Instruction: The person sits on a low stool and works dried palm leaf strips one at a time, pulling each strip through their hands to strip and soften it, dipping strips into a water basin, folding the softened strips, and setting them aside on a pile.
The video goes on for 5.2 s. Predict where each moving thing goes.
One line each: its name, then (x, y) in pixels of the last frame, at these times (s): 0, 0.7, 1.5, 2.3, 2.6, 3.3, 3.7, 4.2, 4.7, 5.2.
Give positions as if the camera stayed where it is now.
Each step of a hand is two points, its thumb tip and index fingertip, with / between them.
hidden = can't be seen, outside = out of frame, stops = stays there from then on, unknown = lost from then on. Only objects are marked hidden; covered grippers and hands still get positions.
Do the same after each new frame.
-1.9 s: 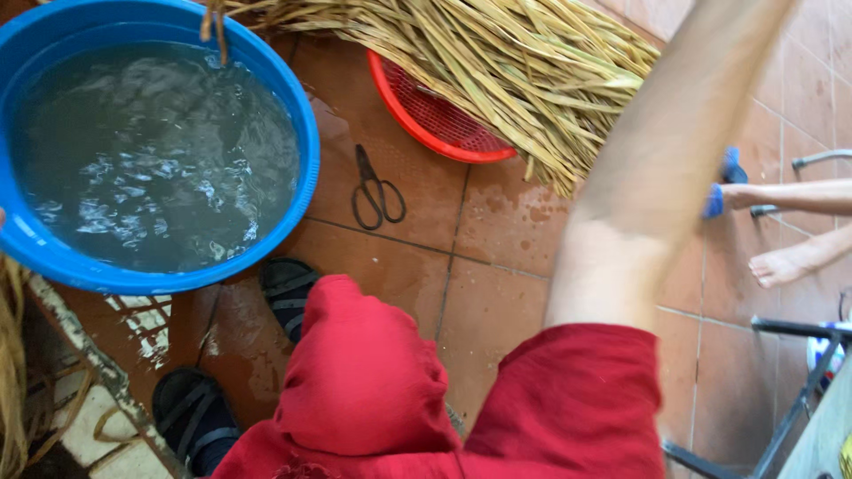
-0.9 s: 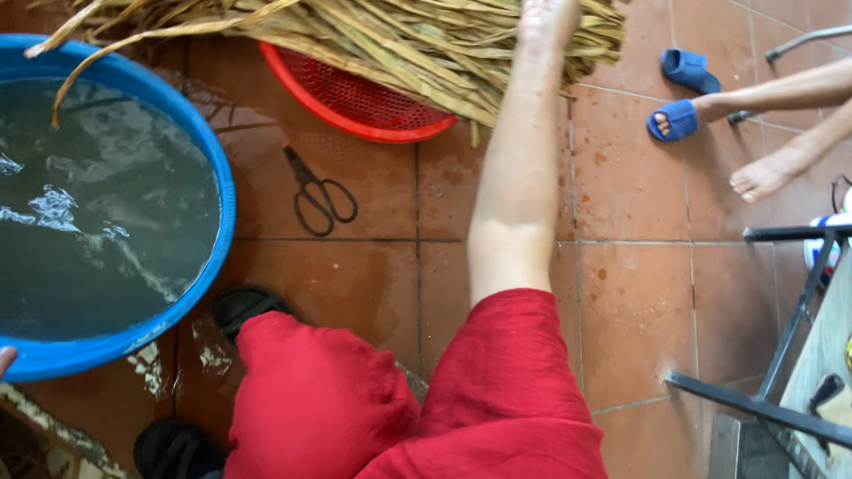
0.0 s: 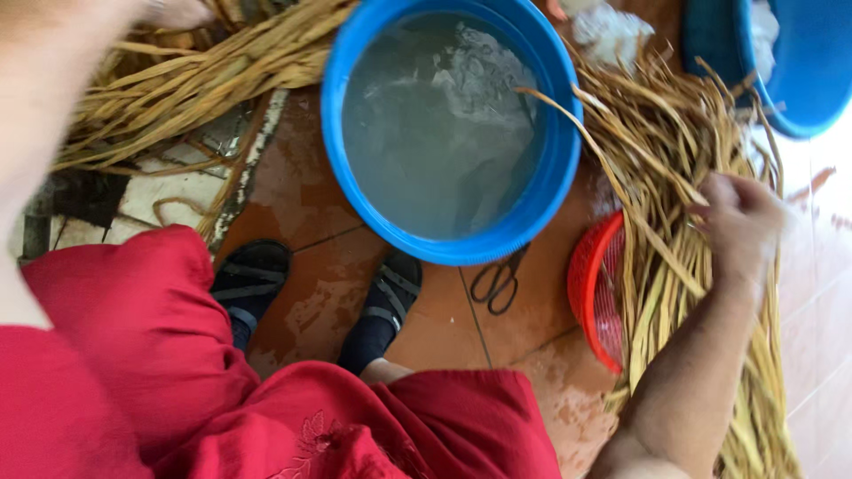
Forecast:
dried palm leaf strip: hidden (214, 37) (244, 60) (233, 10) (230, 49) (235, 84) (244, 132) (360, 134) (373, 115) (368, 92)
left hand: (208, 52)/(218, 33) (327, 1)/outside (352, 5)/outside (317, 56)/(315, 52) (341, 72)/(338, 74) (351, 99)/(338, 107) (343, 127)/(345, 130) (358, 156)/(382, 127) (378, 130)/(375, 116) (379, 99)/(362, 100)
right hand: (711, 186)/(712, 183) (431, 138)/(432, 129) (434, 78)/(447, 21) (405, 111)/(408, 110) (394, 113)/(400, 113) (383, 130)/(397, 135) (377, 140)/(393, 146) (382, 144)/(395, 148) (376, 134)/(384, 141) (370, 126)/(366, 115)

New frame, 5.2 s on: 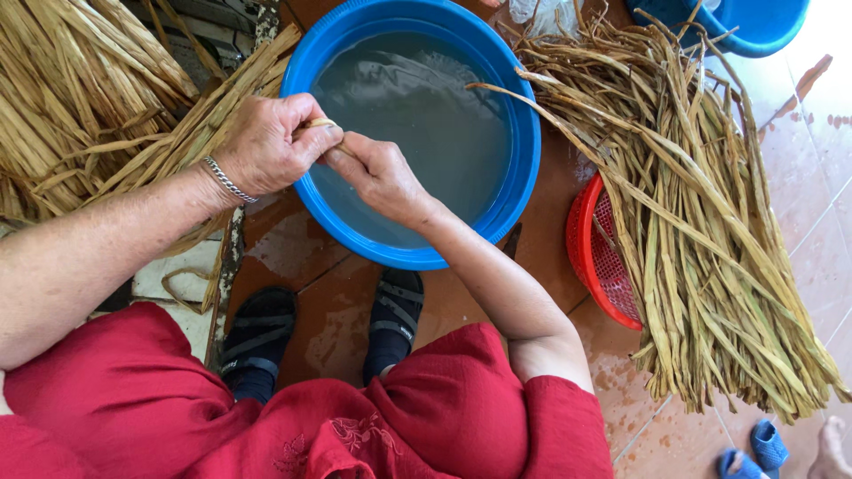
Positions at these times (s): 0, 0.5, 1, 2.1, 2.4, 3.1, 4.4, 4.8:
dried palm leaf strip: (319, 125) (326, 137) (336, 152) (468, 173) (468, 177) (483, 196) (463, 67) (454, 66)
left hand: (332, 128)/(317, 133) (308, 149)/(307, 150) (310, 166)/(314, 173) (466, 183)/(456, 205) (463, 187)/(452, 210) (328, 215)/(320, 214) unknown
right hand: (329, 155)/(324, 146) (393, 131)/(393, 139) (439, 119)/(427, 122) (553, 99)/(542, 116) (598, 94)/(583, 104) (755, 171)/(747, 162) (462, 143)/(457, 137) (454, 138)/(450, 141)

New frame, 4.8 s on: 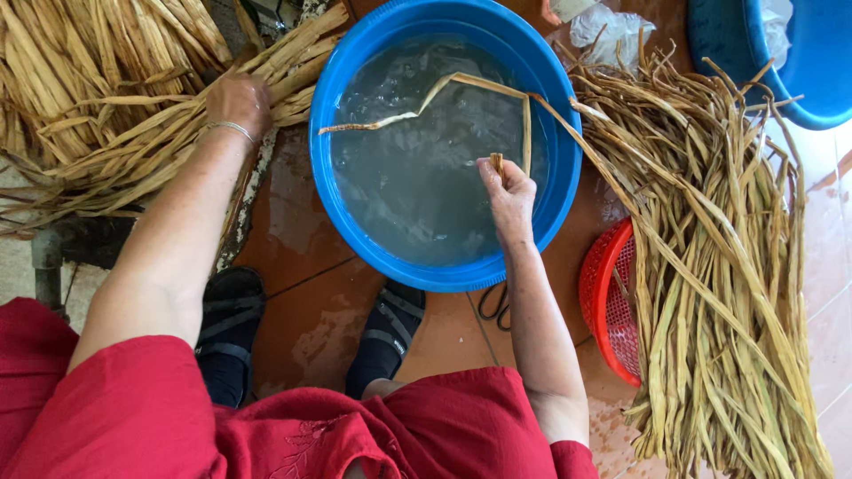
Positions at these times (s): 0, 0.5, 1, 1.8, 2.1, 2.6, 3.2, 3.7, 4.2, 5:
dried palm leaf strip: (499, 88) (524, 102) (517, 97) (511, 106) (520, 113) (521, 114) (523, 123) (517, 116) (499, 104) (482, 111)
dried palm leaf strip: (200, 126) (303, 137) (312, 218) (291, 234) (292, 237) (307, 246) (367, 235) (461, 211) (483, 205) (549, 171)
left hand: (267, 89)/(264, 88) (389, 116)/(388, 117) (474, 162)/(467, 165) (447, 180)/(436, 187) (426, 191)/(424, 192) (450, 199)/(446, 210) (461, 185)/(450, 208) (453, 221)/(438, 241) (388, 209)/(369, 224) (409, 144)/(408, 147)
right hand: (484, 163)/(479, 164) (494, 139)/(489, 122) (482, 164)/(480, 157) (455, 159)/(448, 176) (435, 173)/(435, 169) (475, 156)/(462, 171) (474, 161)/(460, 164) (605, 145)/(587, 148) (735, 197)/(722, 185) (782, 210)/(784, 197)

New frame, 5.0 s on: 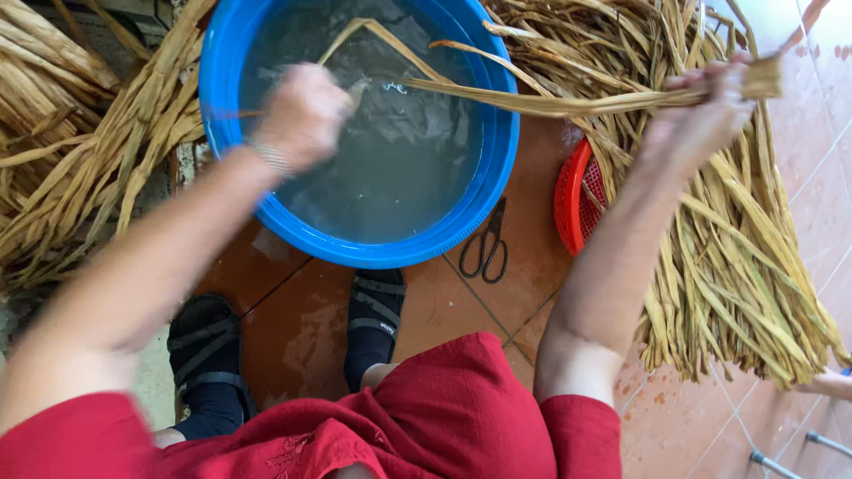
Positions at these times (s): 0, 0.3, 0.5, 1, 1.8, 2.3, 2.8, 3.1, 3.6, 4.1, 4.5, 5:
dried palm leaf strip: (406, 53) (412, 37) (401, 39) (382, 8) outside (400, 16) (432, 37) (439, 40) (447, 50) (447, 48) (443, 46) (426, 46)
dried palm leaf strip: (486, 97) (429, 110) (377, 67) (352, 7) outside (388, 27) (403, 31) (406, 31) (410, 40) (409, 49) (417, 50) (438, 62)
dried palm leaf strip: hidden hidden hidden (117, 137) (134, 125) (252, 181) (251, 187) (259, 198) (274, 201) (331, 216) (395, 177) (430, 163)
left hand: (331, 108)/(331, 112) (339, 139)/(345, 128) (332, 162)/(340, 156) (191, 94)/(176, 82) (233, 56)/(226, 44) (384, 144)/(375, 132) (370, 119)/(366, 127) (391, 124)/(404, 131) (405, 149)/(401, 166) (414, 171)/(407, 181) (371, 199)/(362, 199) (271, 189)/(261, 187)
right hand: (740, 71)/(740, 56) (522, 74)/(511, 80) (408, 140)/(414, 120) (413, 126)/(405, 126) (419, 72)/(403, 69) (398, 118)/(406, 115) (390, 126)/(383, 135) (390, 126)/(382, 133) (416, 115)/(400, 120) (500, 69)/(493, 70) (628, 56)/(614, 51) (717, 126)/(716, 115)

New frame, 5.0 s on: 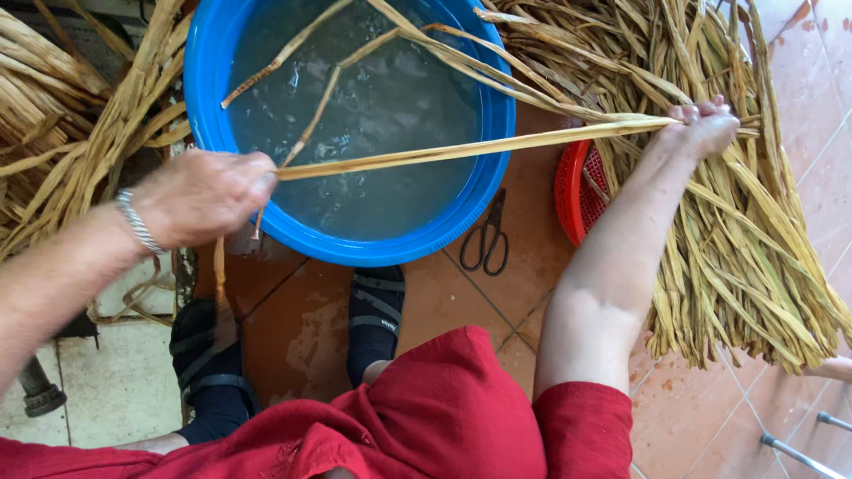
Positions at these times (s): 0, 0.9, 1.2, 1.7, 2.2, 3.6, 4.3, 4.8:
dried palm leaf strip: (419, 33) (391, 27) (371, 15) outside hidden hidden hidden hidden
dried palm leaf strip: (433, 49) (388, 58) outside outside hidden hidden hidden hidden
dried palm leaf strip: (426, 154) (361, 51) (329, 24) outside hidden hidden hidden hidden
dried palm leaf strip: hidden hidden hidden (131, 94) (238, 153) (305, 187) (358, 206) (391, 143)
left hand: (264, 188)/(254, 186) (319, 162)/(319, 157) (247, 80)/(249, 81) (145, 73)/(140, 79) (320, 108)/(316, 109) (346, 132)/(345, 126) (409, 148)/(408, 168) (363, 165)/(356, 192)
right hand: (724, 104)/(723, 93) (538, 45)/(536, 33) (426, 94)/(421, 95) (436, 87)/(433, 92) (410, 74)/(407, 75) (382, 128)/(382, 137) (439, 79)/(431, 86) (568, 21)/(558, 37)

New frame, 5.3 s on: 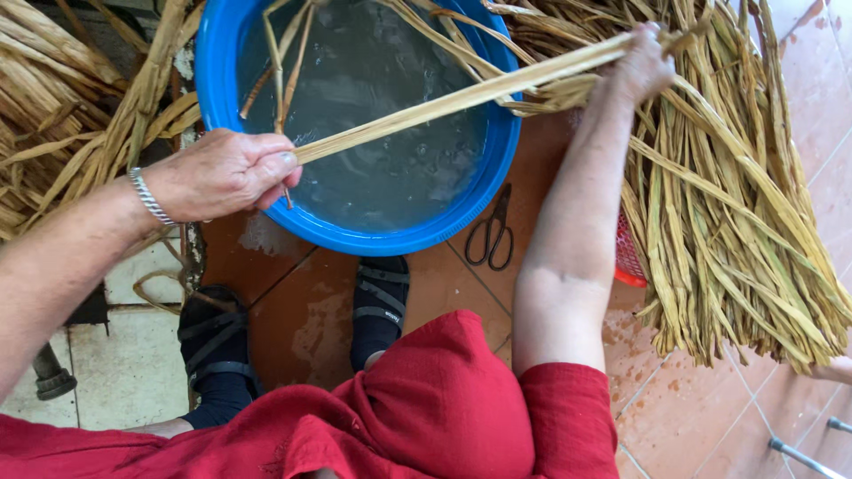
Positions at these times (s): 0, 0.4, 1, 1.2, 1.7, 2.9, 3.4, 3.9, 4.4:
dried palm leaf strip: (413, 117) (417, 118) (429, 29) (359, 9) (342, 9) (376, 6) (384, 7) (399, 9) (417, 20)
dried palm leaf strip: hidden hidden hidden hidden hidden (294, 177) (294, 189) (332, 171) (426, 148)
left hand: (294, 159)/(283, 185) (203, 151)/(194, 178) (249, 83)/(257, 73) (320, 133)/(314, 115) unknown
right hand: (651, 23)/(650, 25) (698, 74)/(702, 70) (712, 28)/(696, 22) (483, 57)/(474, 61) (400, 143)/(399, 139) (438, 86)/(447, 87) (419, 97)/(400, 98) (482, 61)/(470, 65) (578, 41)/(563, 38)

